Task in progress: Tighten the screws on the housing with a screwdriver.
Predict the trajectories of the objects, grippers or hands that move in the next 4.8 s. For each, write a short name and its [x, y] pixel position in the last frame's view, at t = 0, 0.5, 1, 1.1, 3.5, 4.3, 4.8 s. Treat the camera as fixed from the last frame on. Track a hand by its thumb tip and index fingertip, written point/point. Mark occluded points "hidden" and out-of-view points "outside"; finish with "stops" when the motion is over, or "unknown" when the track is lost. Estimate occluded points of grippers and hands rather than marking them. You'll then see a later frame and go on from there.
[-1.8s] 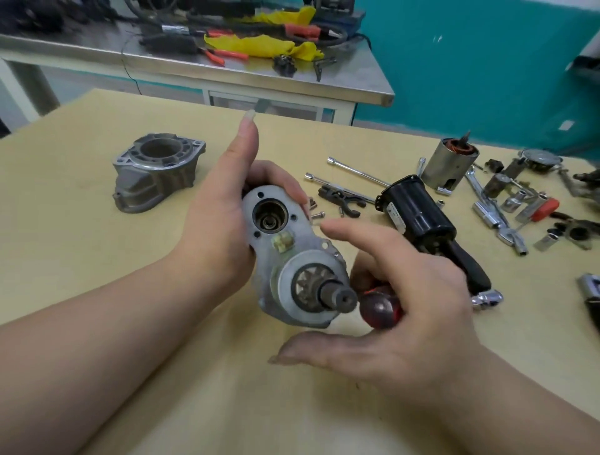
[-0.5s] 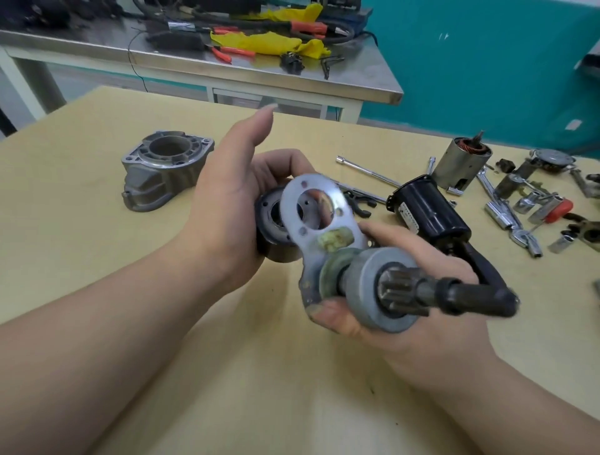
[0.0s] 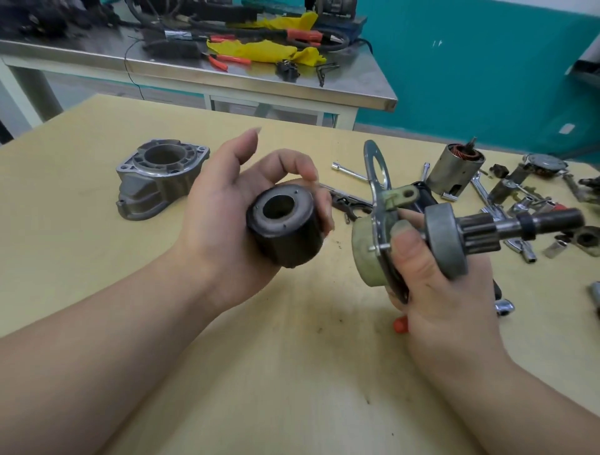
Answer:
starter drive assembly with pinion shaft and metal plate: [431, 239] [452, 226] [430, 235] [435, 235] [339, 293] [327, 313] [327, 314]
black cylindrical solenoid: [285, 225] [320, 199] [327, 213] [320, 214] [284, 236] [288, 256] [294, 255]
stubby screwdriver with red and clear handle: hidden hidden hidden hidden [406, 279] [385, 303] [385, 303]
small silver screw: hidden hidden hidden hidden hidden [355, 240] [334, 240]
left hand: [266, 140]/[312, 184] [315, 172]/[351, 178] [342, 246]/[333, 191] [340, 229]/[328, 184] [300, 204]/[309, 231] [306, 230]/[313, 251] [313, 232]/[319, 253]
right hand: [408, 218]/[371, 229] [449, 201]/[415, 262] [398, 222]/[371, 228] [405, 223]/[378, 226] [330, 374]/[323, 257] [370, 244]/[353, 238] [338, 244]/[349, 237]

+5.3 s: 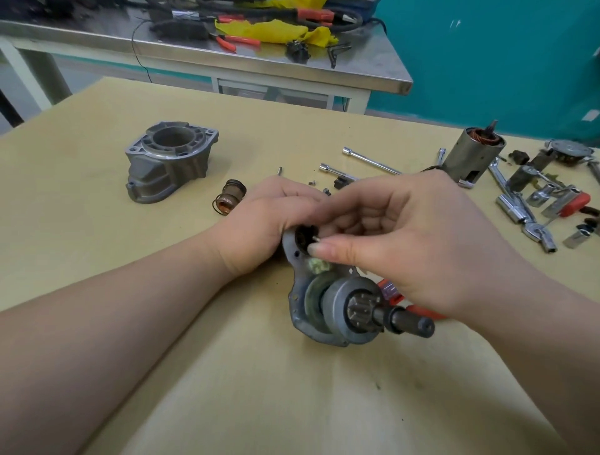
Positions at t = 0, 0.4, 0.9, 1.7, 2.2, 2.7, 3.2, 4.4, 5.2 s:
starter drive assembly with pinion shaft and metal plate: [337, 304] [350, 298] [359, 296] [367, 295] [365, 294] [365, 295] [369, 296] [364, 297] [359, 297]
black cylindrical solenoid: [302, 238] [291, 251] [295, 254] [302, 254] [301, 254] [301, 255] [304, 255] [299, 255] [295, 257]
small silver screw: [316, 239] hidden hidden hidden hidden hidden hidden [301, 249] hidden
left hand: [324, 221]/[339, 241] [330, 220]/[342, 241] [329, 218]/[331, 240] [324, 218]/[320, 238] [329, 215]/[320, 237] [326, 214]/[321, 237] [323, 216]/[311, 238] [324, 223]/[315, 243] [331, 216]/[326, 236]
right hand: [315, 250]/[309, 230] [298, 250]/[305, 239] [300, 247]/[309, 237] [299, 242]/[306, 233] [298, 242]/[305, 230] [298, 256]/[304, 242] [297, 253]/[296, 236] [291, 247]/[297, 244] [294, 257]/[340, 215]

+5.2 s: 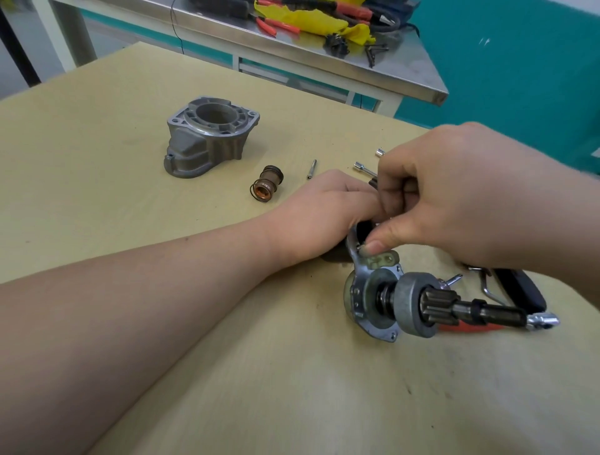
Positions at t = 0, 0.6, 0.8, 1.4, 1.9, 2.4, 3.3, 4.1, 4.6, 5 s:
starter drive assembly with pinion shaft and metal plate: [399, 300] [402, 300] [402, 300] [413, 294] [510, 280] [444, 252] [452, 241] stops
black cylindrical solenoid: [337, 252] [340, 251] [340, 251] [367, 225] [387, 220] [416, 235] [397, 180] [475, 166] [330, 268] [351, 263]
small silver screw: hidden hidden hidden [355, 225] [369, 225] hidden hidden hidden hidden hidden
left hand: [381, 216]/[374, 235] [373, 215]/[365, 232] [374, 216]/[364, 237] [371, 187]/[382, 212] [364, 136]/[401, 202] [397, 169]/[422, 197] [380, 165]/[403, 155] [325, 170]/[343, 153] [361, 142]/[330, 172] [341, 178]/[350, 180]
right hand: [352, 252]/[400, 216] [364, 234]/[366, 236] [386, 219]/[386, 232] [411, 228]/[390, 230] [513, 219]/[482, 227] [455, 198]/[455, 217] [380, 207]/[433, 139] [503, 173]/[425, 156] [309, 292]/[328, 235] [419, 212]/[435, 175]

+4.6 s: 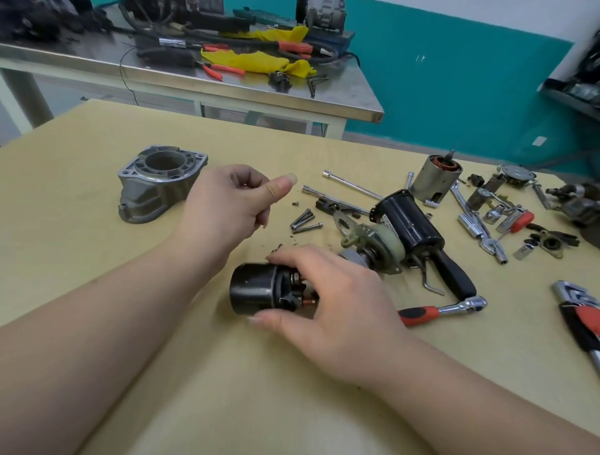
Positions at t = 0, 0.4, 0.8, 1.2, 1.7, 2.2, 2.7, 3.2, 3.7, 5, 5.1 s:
starter drive assembly with pinion shaft and metal plate: [367, 249] [367, 249] [355, 257] [387, 218] [381, 226] [378, 229] [381, 230] [379, 232] [375, 234] [397, 203] [389, 174]
black cylindrical solenoid: [264, 289] [277, 282] stops
left hand: [290, 173]/[270, 202] [284, 204]/[292, 205] [318, 212]/[315, 205] [329, 191]/[329, 179] [338, 206]/[336, 200] [330, 204]/[330, 201] [334, 193]/[323, 195] [336, 201]/[339, 200] [335, 203]/[332, 205] [364, 150]/[373, 110] [338, 142]/[331, 102]
right hand: [255, 312]/[271, 259] [336, 229]/[354, 194] [360, 224]/[366, 226] [386, 225]/[372, 224] [399, 201]/[382, 207] [397, 205]/[374, 215] [386, 217]/[367, 224] [374, 237]/[361, 234] [386, 216]/[364, 225] [451, 187]/[414, 188] [399, 230]/[394, 212]

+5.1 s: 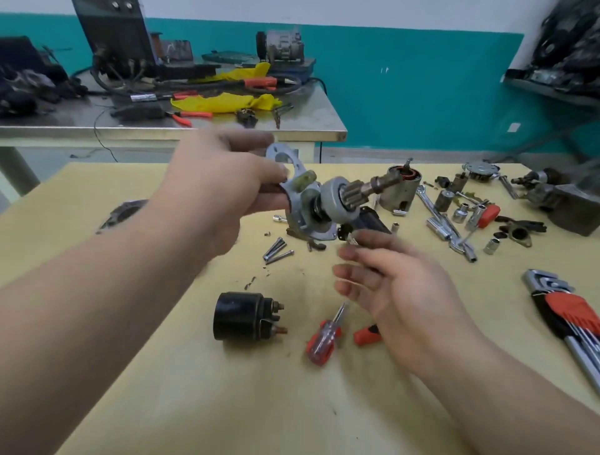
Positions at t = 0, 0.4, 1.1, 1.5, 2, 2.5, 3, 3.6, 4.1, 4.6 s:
starter drive assembly with pinion shaft and metal plate: [328, 203] [339, 210] [348, 228] [349, 230] [361, 225] [344, 246] [344, 245] [329, 260] [326, 268] [319, 271]
black cylindrical solenoid: [244, 316] [244, 316] [244, 316] [249, 314] [289, 259] [267, 263] [256, 267] [248, 265] [243, 268] [247, 270]
left hand: [281, 178]/[272, 143] [279, 212]/[277, 182] [279, 259]/[263, 186] [257, 361]/[255, 288] [303, 289]/[269, 217] [291, 286]/[272, 222] [280, 288]/[278, 253] [272, 284]/[264, 226] [278, 286]/[255, 237] [276, 289]/[253, 238]
right hand: [353, 250]/[348, 232] [295, 216]/[310, 212] [304, 245]/[295, 237] [307, 241]/[306, 241] [315, 237]/[308, 233] [309, 247]/[295, 243] [309, 249]/[305, 253] [277, 273]/[288, 251] [271, 287]/[295, 239] [265, 291]/[294, 242]

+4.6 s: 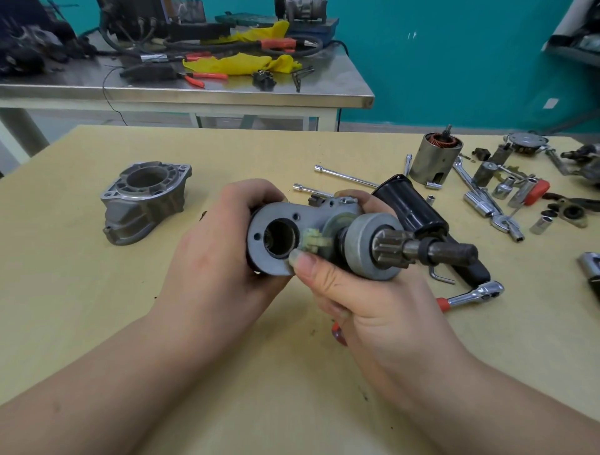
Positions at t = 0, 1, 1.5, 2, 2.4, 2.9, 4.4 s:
starter drive assembly with pinion shaft and metal plate: [358, 243] [362, 229] [358, 230] [359, 229] [361, 226] [361, 224] [341, 235]
black cylindrical solenoid: [272, 239] [263, 243] [271, 234] [281, 237] [280, 237] [279, 235] [260, 242]
left hand: [306, 262]/[281, 200] [302, 278]/[297, 202] [300, 248]/[293, 169] [309, 264]/[301, 174] [310, 259]/[302, 171] [308, 260]/[307, 191] [266, 191]/[267, 227]
right hand: [296, 262]/[326, 209] [313, 259]/[314, 259] [311, 248]/[307, 245] [321, 238]/[311, 234] [322, 236]/[311, 229] [323, 241]/[313, 234] [275, 258]/[304, 236]

